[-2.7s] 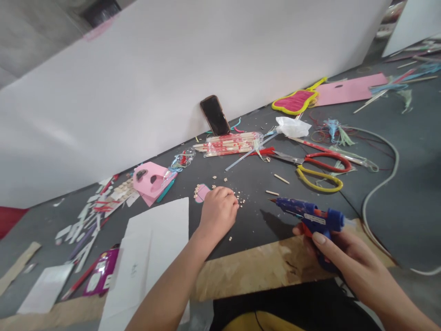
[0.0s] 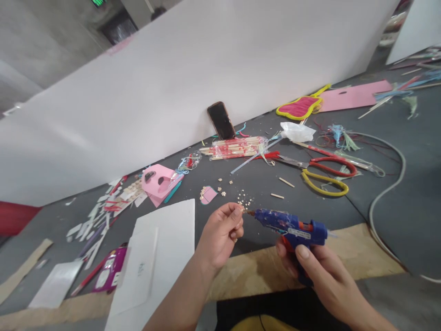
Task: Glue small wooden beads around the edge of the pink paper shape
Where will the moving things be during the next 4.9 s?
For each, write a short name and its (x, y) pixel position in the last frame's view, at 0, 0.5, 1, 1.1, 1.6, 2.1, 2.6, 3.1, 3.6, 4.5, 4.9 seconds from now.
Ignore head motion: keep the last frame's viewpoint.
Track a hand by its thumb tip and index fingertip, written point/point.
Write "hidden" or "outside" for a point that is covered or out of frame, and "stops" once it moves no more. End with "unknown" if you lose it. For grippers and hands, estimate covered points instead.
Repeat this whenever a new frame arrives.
blue hot glue gun: (295, 230) (299, 231) (298, 231) (298, 231) (301, 231) (314, 196) stops
small wooden bead cluster: (235, 240) (235, 240) (235, 240) (235, 240) (235, 240) (235, 240) (235, 240) (233, 238) (224, 246) (229, 245) (229, 244)
small wooden bead: (243, 209) (246, 211) (246, 211) (247, 211) (246, 211) (218, 220) (210, 234) (210, 238) (221, 240) (227, 243) (228, 244)
left hand: (243, 206)/(242, 212) (246, 206)/(246, 210) (246, 206)/(246, 211) (246, 206)/(246, 211) (246, 207)/(246, 214) (218, 217)/(219, 220) (207, 231)/(211, 235) (208, 234)/(212, 236) (219, 236)/(222, 242) (228, 239)/(230, 248) (229, 238)/(232, 246)
right hand: (295, 243)/(280, 253) (297, 243)/(286, 257) (297, 245)/(286, 258) (297, 245)/(286, 258) (302, 244)/(287, 249) (319, 207)/(321, 188) (239, 242)/(239, 235) (234, 238)/(235, 239) (228, 245)/(225, 245) (234, 246)/(228, 245) (235, 248)/(225, 239)

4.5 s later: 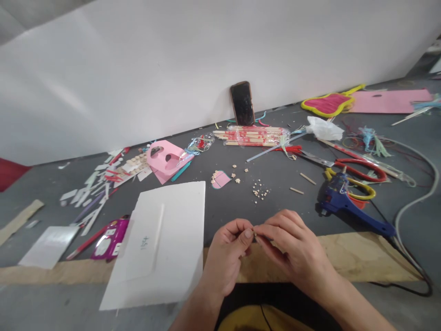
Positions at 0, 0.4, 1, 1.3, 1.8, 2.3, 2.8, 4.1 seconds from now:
small wooden bead cluster: (254, 234) (256, 233) (256, 235) (249, 225) (250, 223) (243, 214) hidden (242, 208)
small wooden bead: (252, 231) (254, 232) (255, 233) (248, 225) (249, 222) hidden hidden hidden
left hand: (255, 227)/(253, 237) (255, 227)/(255, 235) (256, 227)/(254, 238) (246, 223)/(246, 229) (243, 218)/(248, 221) (239, 212)/(242, 216) (241, 217)/(242, 203) (234, 186)/(240, 183)
right hand: (260, 235)/(254, 233) (261, 237)/(254, 227) (263, 235)/(253, 230) (279, 230)/(273, 220) (310, 236)/(300, 228) (312, 238)/(301, 230) (311, 238)/(299, 232) (320, 240)/(312, 242)

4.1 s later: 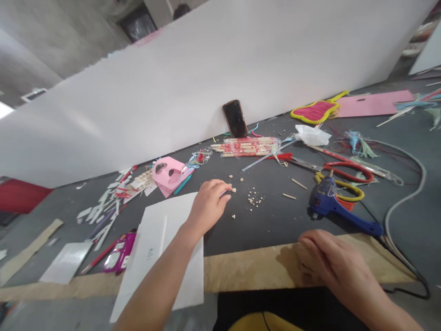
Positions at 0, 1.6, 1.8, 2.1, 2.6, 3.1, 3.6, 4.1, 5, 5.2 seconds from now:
blue hot glue gun: (327, 200) (336, 198) (331, 214) (320, 248) (315, 247) (316, 248) (316, 248) (315, 248) (329, 194) (320, 197)
small wooden bead: hidden (246, 215) (248, 217) (249, 220) (253, 222) (255, 224) (255, 224) (254, 224) (214, 222) (212, 224)
left hand: (227, 195)/(232, 192) (246, 211)/(248, 216) (248, 213)/(250, 218) (250, 217)/(250, 222) (254, 219)/(253, 224) (255, 220)/(253, 225) (255, 220)/(252, 226) (255, 220)/(251, 226) (212, 220)/(211, 226) (210, 221)/(210, 227)
right hand: (305, 242)/(300, 244) (341, 210)/(342, 188) unknown

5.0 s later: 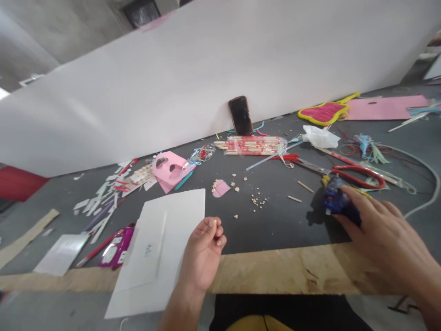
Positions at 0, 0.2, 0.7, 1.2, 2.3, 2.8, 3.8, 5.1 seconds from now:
blue hot glue gun: (338, 200) (330, 202) stops
small wooden bead cluster: (236, 217) (236, 217) (236, 217) (232, 218) hidden (243, 241) (246, 246) (249, 248)
small wooden bead: (218, 222) (216, 224) (213, 229) (214, 230) (240, 237) (241, 239) hidden hidden
left hand: (216, 219)/(215, 226) (214, 221)/(214, 227) (212, 226)/(213, 233) (214, 227)/(215, 234) (242, 236)/(241, 246) (241, 236)/(243, 244) (245, 242)/(245, 248) (249, 247)/(248, 251)
right hand: (339, 209)/(343, 187) (331, 212)/(330, 196) (240, 217)/(241, 215) (236, 217)/(235, 220) (250, 242)/(242, 241) (250, 242)/(243, 241) (251, 247)/(241, 244) (255, 250)/(249, 254)

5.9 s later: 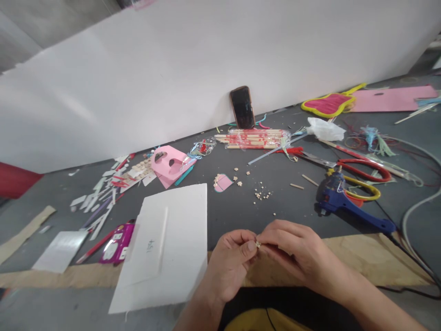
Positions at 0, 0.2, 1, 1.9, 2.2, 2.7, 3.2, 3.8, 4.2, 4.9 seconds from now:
right hand: (265, 246)/(258, 249) (264, 246)/(258, 246) (267, 246)/(260, 246) (266, 248)/(259, 248) (266, 245)/(259, 244) stops

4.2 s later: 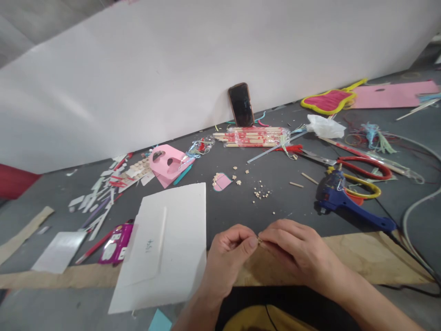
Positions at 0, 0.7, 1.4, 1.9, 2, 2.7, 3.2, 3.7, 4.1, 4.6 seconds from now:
small wooden bead cluster: (259, 241) (258, 242) (259, 242) (259, 238) (263, 227) (267, 223) stops
left hand: (257, 236)/(257, 248) (258, 237)/(258, 246) (258, 238)/(258, 249) (250, 233)/(254, 236) (240, 228)/(245, 224) (239, 232)/(244, 230) (262, 224)/(275, 224) (271, 224)/(281, 227) (262, 217)/(275, 222) (276, 212)/(273, 216)
right hand: (267, 243)/(258, 241) (265, 244)/(258, 243) (266, 244)/(259, 244) (266, 237)/(260, 239) (268, 228)/(263, 231) (271, 221)/(268, 219) (275, 224)/(268, 212) (298, 234)/(287, 218) (338, 231)/(326, 217) (351, 230)/(336, 218)

